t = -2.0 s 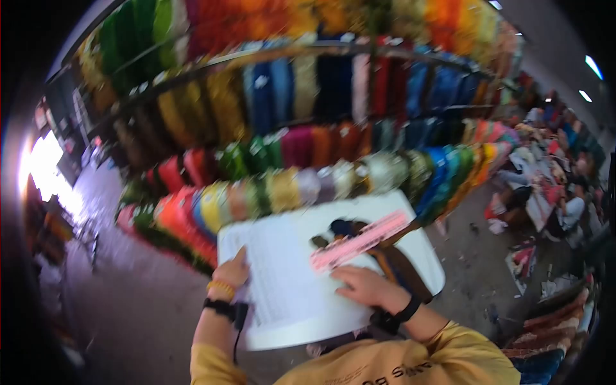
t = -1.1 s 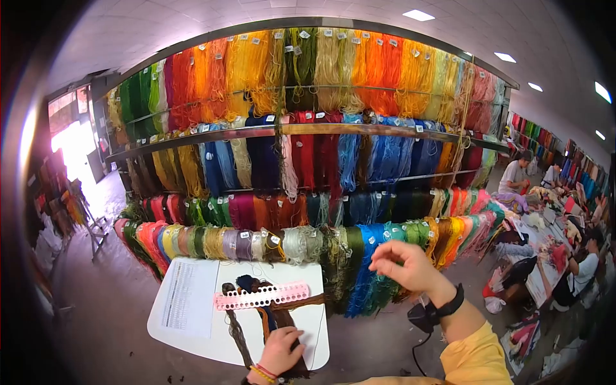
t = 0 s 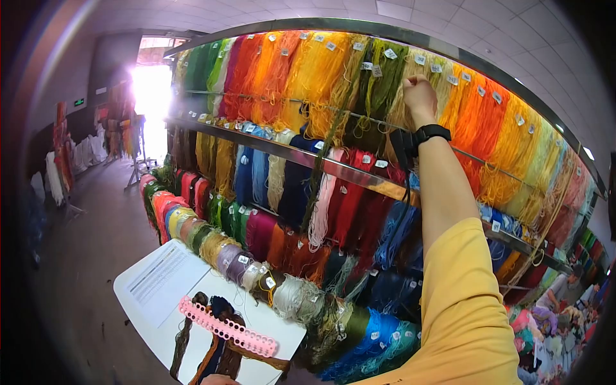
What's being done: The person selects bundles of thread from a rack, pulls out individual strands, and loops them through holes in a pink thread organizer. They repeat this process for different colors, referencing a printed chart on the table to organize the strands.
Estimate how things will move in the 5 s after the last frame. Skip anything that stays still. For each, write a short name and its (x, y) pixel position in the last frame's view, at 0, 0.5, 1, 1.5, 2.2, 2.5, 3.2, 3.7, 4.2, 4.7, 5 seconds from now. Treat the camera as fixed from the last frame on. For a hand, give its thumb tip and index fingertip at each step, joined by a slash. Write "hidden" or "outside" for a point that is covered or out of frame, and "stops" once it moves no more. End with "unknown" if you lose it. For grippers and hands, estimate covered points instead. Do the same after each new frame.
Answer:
beige thread strand: hidden hidden hidden hidden (416, 74) (404, 80) (204, 252) hidden hidden hidden hidden
left hand: outside outside/(235, 384) outside outside outside outside outside unknown
right hand: (406, 80)/(408, 83) (414, 80)/(411, 83) (411, 76)/(412, 79) (414, 72)/(414, 78) (413, 71)/(413, 73) (400, 83)/(400, 82) (187, 296)/(187, 288) unknown

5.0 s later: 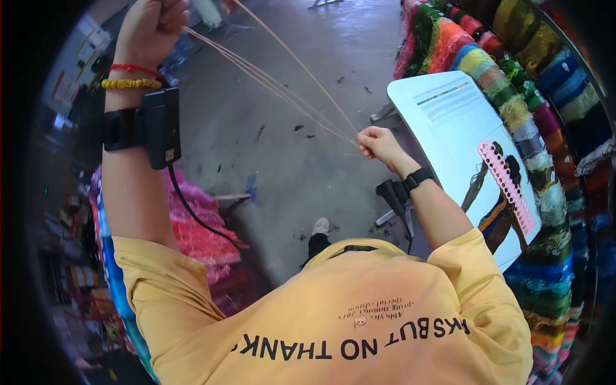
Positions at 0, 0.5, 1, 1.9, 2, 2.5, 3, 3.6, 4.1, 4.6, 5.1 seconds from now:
beige thread strand: (284, 67) (246, 44) (315, 59) (439, 168) (477, 214) (511, 165) (495, 146) (493, 149) (492, 150) (493, 119) (491, 132)
left hand: outside outside (304, 47)/(301, 51) (449, 157)/(444, 161) (464, 164)/(461, 167) (485, 144)/(483, 146) (489, 141)/(490, 145) (490, 144)/(492, 149) (490, 138)/(488, 143) (491, 110)/(495, 121) (492, 119)/(490, 130)
right hand: (359, 137)/(359, 142) (367, 116)/(369, 113) (336, 82)/(333, 86) (458, 166)/(459, 167) (509, 216)/(508, 216) (509, 160)/(507, 162) (496, 143)/(497, 148) (497, 145)/(498, 149) (497, 150)/(499, 152) (499, 160)/(497, 164) (501, 163)/(511, 145)

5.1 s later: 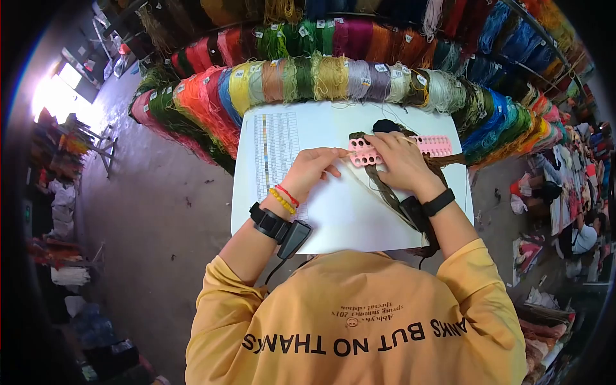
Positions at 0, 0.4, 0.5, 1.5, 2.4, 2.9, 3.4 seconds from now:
pink thread organizer with attached threads: (400, 149) (399, 151) (400, 151) (403, 155) (409, 161) stops
beige thread strand: (346, 159) (331, 149) (311, 144) (293, 150) (308, 147) stops
left hand: (334, 150)/(343, 157) (287, 138)/(293, 148) (255, 131)/(249, 148) (256, 158)/(254, 145) (263, 149)/(269, 135) (290, 153)/(288, 133) (492, 228)/(496, 210)
right hand: (383, 162)/(372, 137) (376, 157)/(371, 124) (374, 156)/(373, 121) (369, 171)/(372, 136) (359, 202)/(365, 175) (461, 218)/(467, 192) (561, 220)/(562, 205)

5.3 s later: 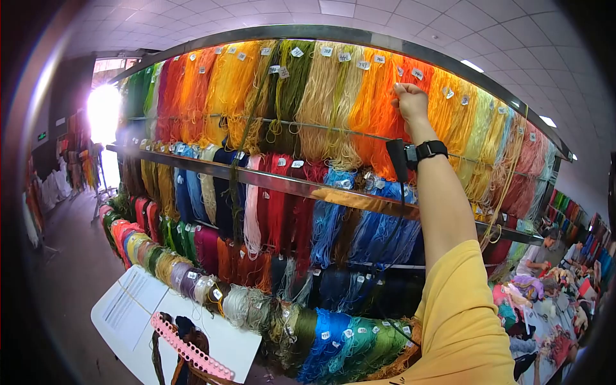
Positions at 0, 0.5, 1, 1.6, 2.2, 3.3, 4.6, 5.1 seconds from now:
orange thread strand: hidden hidden (401, 95) (400, 116) (401, 127) (382, 138) hidden hidden

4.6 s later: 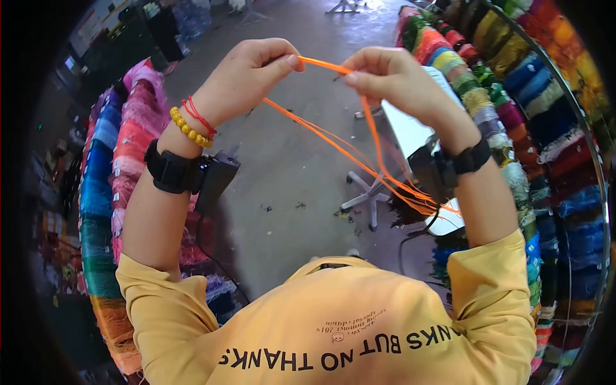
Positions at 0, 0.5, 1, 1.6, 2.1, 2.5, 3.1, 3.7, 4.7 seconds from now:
pink thread organizer with attached threads: (536, 174) (536, 174) (536, 174) (536, 174) (465, 160) (466, 153) (467, 153) (459, 154) (466, 151)
orange thread strand: (327, 66) (332, 11) (378, 56) (532, 207) (477, 179) (478, 171) (476, 170) (449, 136) (443, 132)
left hand: (298, 62)/(296, 69) (269, 62)/(273, 69) (343, 23)/(350, 25) (418, 93)/(421, 100) (448, 117)/(447, 120) (452, 117)/(453, 121) (451, 117)/(454, 121) (446, 119)/(446, 122) (450, 105)/(454, 116)
right hand: (345, 81)/(342, 79) outside/(344, 1) (384, 10)/(379, 17) unknown

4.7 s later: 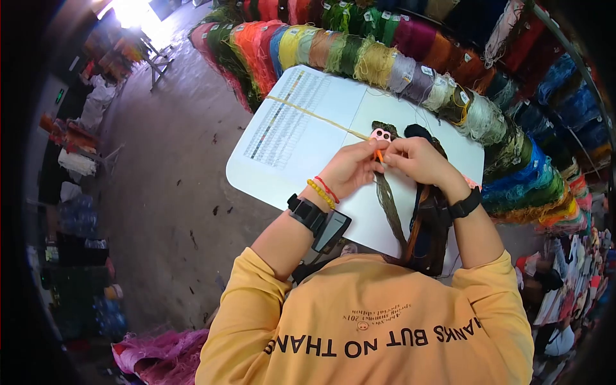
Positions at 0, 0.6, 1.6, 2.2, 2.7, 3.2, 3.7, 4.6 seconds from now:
pink thread organizer with attached threads: (425, 163) (439, 148) hidden (405, 172) (401, 167) (433, 169) (452, 185) (460, 205)
orange thread strand: (380, 156) (362, 130) (554, 205) (383, 119) (386, 115) stops
printed paper chart: (298, 125) (298, 125) (301, 139) (293, 162) (302, 159) (358, 185) (373, 192) (357, 171)
left hand: (373, 143)/(386, 147) (296, 135)/(292, 160) (281, 187)/(267, 163) (288, 226)/(274, 199) (262, 203)/(247, 185) (345, 248)/(329, 234) (391, 245)/(378, 232) (397, 217)/(383, 205)
right hand: (393, 151)/(392, 153) (431, 124)/(439, 138) unknown

